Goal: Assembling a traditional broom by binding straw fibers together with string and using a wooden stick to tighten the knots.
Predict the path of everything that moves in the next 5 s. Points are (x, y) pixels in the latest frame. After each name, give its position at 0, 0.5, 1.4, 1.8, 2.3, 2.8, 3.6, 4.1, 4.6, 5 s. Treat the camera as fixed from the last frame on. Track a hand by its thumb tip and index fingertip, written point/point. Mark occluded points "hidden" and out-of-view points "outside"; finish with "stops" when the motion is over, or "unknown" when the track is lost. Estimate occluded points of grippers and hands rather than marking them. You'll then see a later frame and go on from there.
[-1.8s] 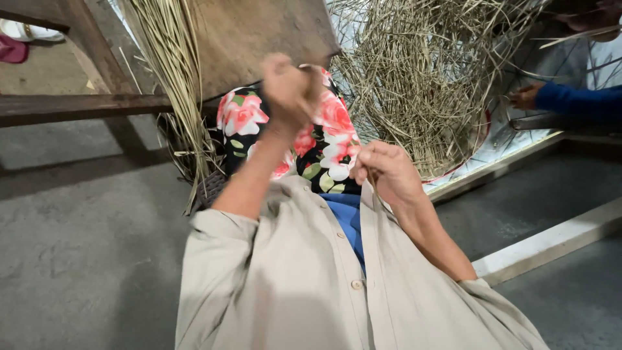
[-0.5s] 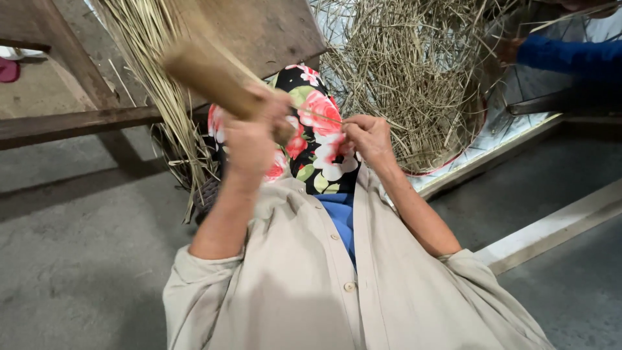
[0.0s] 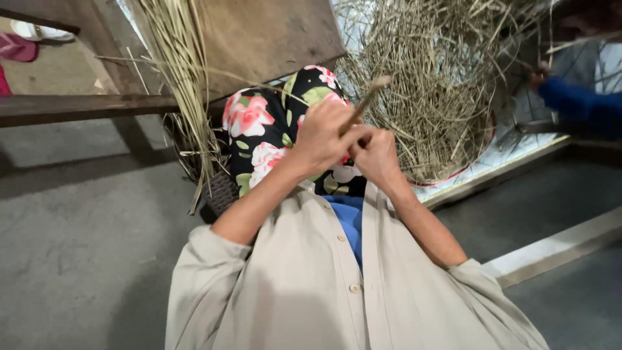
flat wooden stick: (358, 112) (306, 40) (250, 35) (306, 94) (297, 89) (207, 38) (271, 72) (144, 38) (296, 101) (258, 75)
long thin straw strand: (282, 93) (321, 102) (281, 77) (340, 60) (317, 79) (312, 66) (290, 81) (223, 51) (266, 82) (293, 89)
left hand: (366, 125)/(355, 122) (311, 45)/(299, 78) (269, 47)/(270, 70) (342, 105)/(334, 110) (342, 99)/(332, 104) (248, 38)/(243, 50) (322, 86)/(307, 96) (208, 24)/(182, 40) (327, 116)/(318, 115) (293, 83)/(283, 84)
right hand: (353, 140)/(350, 144) (387, 152)/(388, 159) (455, 112)/(447, 109) (346, 117)/(341, 117) (348, 114)/(342, 115) (352, 118)/(349, 123) (344, 112)/(338, 113) (367, 116)/(362, 117) (343, 124)/(342, 130) (347, 146)/(346, 149)

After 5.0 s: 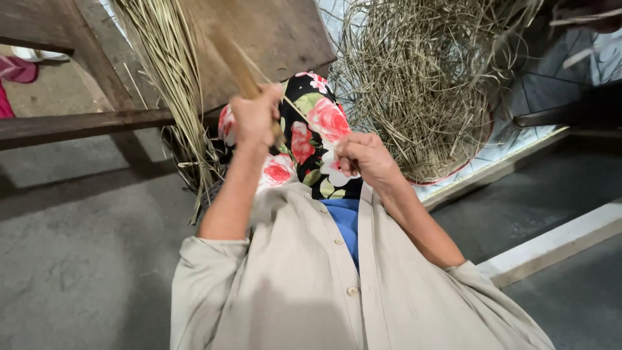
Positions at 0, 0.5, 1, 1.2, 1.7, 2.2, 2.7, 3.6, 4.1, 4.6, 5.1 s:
flat wooden stick: (247, 84) (291, 118) (338, 125) (357, 119) (282, 42) (289, 107) (294, 129) (251, 90) (327, 168) (236, 31) (312, 109)
long thin straw strand: (282, 95) (258, 90) (257, 107) (261, 100) (280, 86) (275, 81) (286, 96) (276, 83) (317, 120) (280, 91) (306, 60)
left hand: (282, 90)/(272, 91) (305, 110)/(301, 114) (347, 142)/(333, 142) (359, 136)/(342, 144) (287, 48)/(274, 68) (310, 116)/(304, 121) (324, 131)/(322, 130) (280, 88)/(278, 87) (341, 150)/(353, 136) (261, 36)/(258, 46) (343, 116)/(334, 122)
right hand: (338, 149)/(338, 152) (338, 152)/(336, 156) (343, 149)/(336, 153) (344, 154)/(338, 159) (362, 171)/(362, 178) (357, 155)/(354, 159) (347, 158)/(344, 160) (343, 168)/(341, 170) (352, 146)/(350, 153) (350, 162)/(349, 169) (341, 132)/(337, 133)

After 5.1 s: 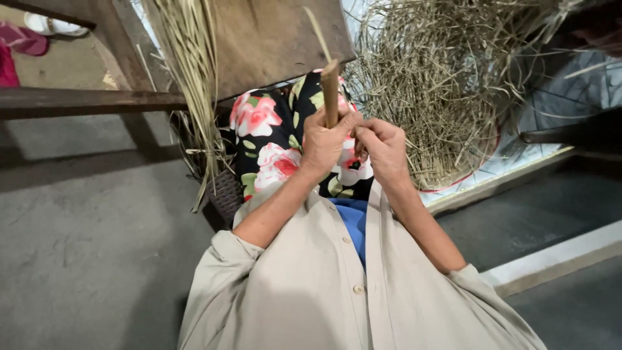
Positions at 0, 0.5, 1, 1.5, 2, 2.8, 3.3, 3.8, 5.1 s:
flat wooden stick: (331, 102) (301, 108) (169, 112) (184, 152) (236, 122) (311, 104) (305, 110) (310, 105) (340, 109)
long thin straw strand: (326, 53) (308, 81) (171, 83) (211, 69) (215, 60) (222, 44) stops
long thin straw strand: hidden hidden hidden hidden hidden hidden (382, 83) (398, 95) (343, 176)
left hand: (362, 112)/(352, 118) (336, 109)/(327, 118) (178, 126)/(168, 127) (196, 168)/(180, 162) (264, 136)/(268, 127) (338, 116)/(338, 129) (336, 122)/(337, 133) (337, 119)/(334, 126) (357, 130)/(340, 139)
right hand: (358, 128)/(353, 129) (364, 115)/(361, 117) (383, 139)/(380, 141) (385, 146)/(381, 147) (389, 155)/(384, 152) (370, 113)/(369, 110) (375, 90)/(382, 86) (390, 124)/(394, 123) (359, 220)/(358, 229)

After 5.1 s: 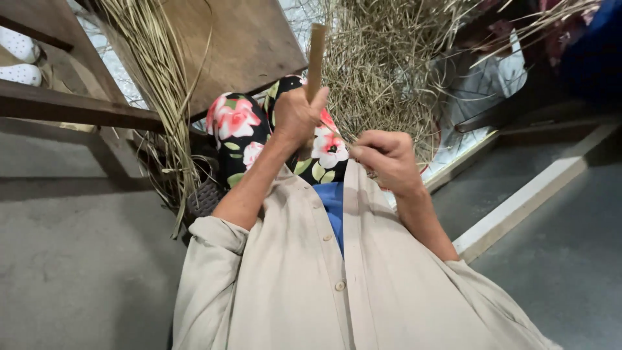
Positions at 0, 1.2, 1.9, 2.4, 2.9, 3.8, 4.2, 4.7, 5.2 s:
flat wooden stick: (314, 78) (358, 108) (232, 19) (360, 90) (265, 48) (302, 64) (331, 76) (241, 35) (315, 128)
long thin straw strand: (328, 126) (328, 83) (286, 91) (298, 86) (323, 98) (295, 126) (268, 114) (276, 92) (282, 86)
left hand: (331, 91)/(318, 108) (377, 111)/(375, 91) (244, 20)/(233, 39) (369, 105)/(346, 118) (276, 63)/(267, 72) (305, 76)/(293, 90) (329, 88)/(316, 101) (252, 41)/(239, 65) (338, 113)/(338, 104)
right hand: (352, 150)/(353, 158) (368, 111)/(375, 119) (370, 137)/(370, 146) (350, 127)/(352, 138) (432, 124)/(433, 143) (405, 86)/(386, 59) (323, 116)/(322, 122) (356, 141)/(357, 148) (332, 121)/(332, 130)

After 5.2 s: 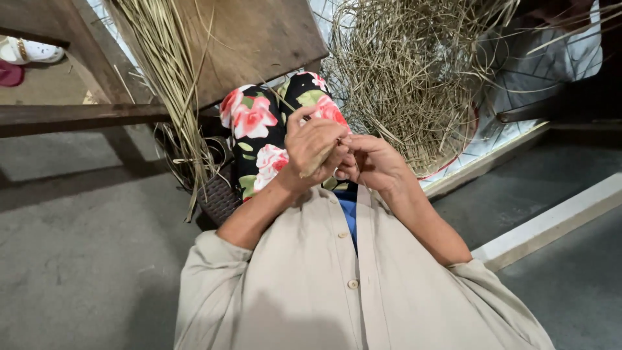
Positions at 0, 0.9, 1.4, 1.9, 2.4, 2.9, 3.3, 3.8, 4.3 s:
flat wooden stick: (319, 158) (299, 117) (297, 129) (259, 92) (291, 89) (305, 84) (280, 60) (323, 72) (218, 32)
long thin straw strand: (287, 103) (288, 77) (289, 75) (276, 76) (274, 83) (308, 126) (288, 110) (301, 119) (274, 121)
left hand: (346, 143)/(347, 132) (327, 121)/(319, 134) (327, 132)/(322, 130) (287, 92)/(286, 91) (307, 103)/(307, 86) (307, 76)/(300, 99) (288, 69)/(275, 96) (320, 91)/(308, 102) (226, 34)/(216, 56)
right hand: (343, 139)/(342, 149) (330, 147)/(328, 153) (328, 139)/(325, 145) (324, 152)/(324, 160) (337, 155)/(340, 162) (342, 169)/(350, 176) (403, 124)/(408, 103) (324, 143)/(324, 149) (395, 177)/(394, 189)

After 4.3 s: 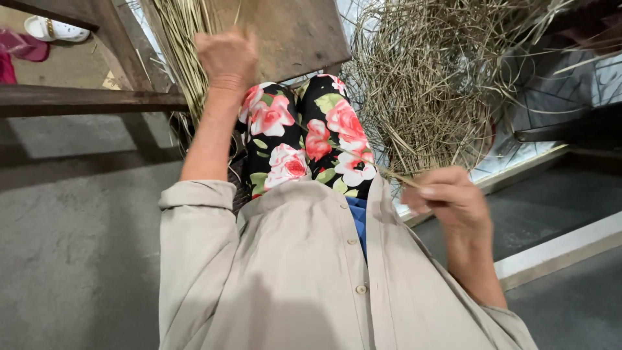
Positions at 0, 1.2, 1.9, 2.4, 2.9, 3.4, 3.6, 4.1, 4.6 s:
flat wooden stick: (249, 24) (228, 24) (299, 51) (332, 104) (311, 80) (292, 84) (321, 97) (237, 43) (317, 96)
long thin straw strand: (296, 119) (293, 112) (314, 109) (341, 97) (330, 104) (328, 44) (307, 56) (299, 73) (295, 71)
left hand: (257, 27)/(244, 48) (230, 52)/(236, 72) (303, 73)/(293, 80) (362, 120)/(356, 121) (354, 98)/(337, 110) (319, 95)/(310, 101) (355, 106)/(346, 111) (308, 54)/(284, 59) (351, 104)/(339, 110)
right hand: (415, 187)/(413, 199) (379, 172)/(383, 184) (390, 167)/(387, 172) (355, 135)/(354, 130) (373, 122)/(369, 119) (366, 121)/(362, 124) (352, 120)/(348, 124) (369, 122)/(364, 122) (346, 119)/(341, 123)

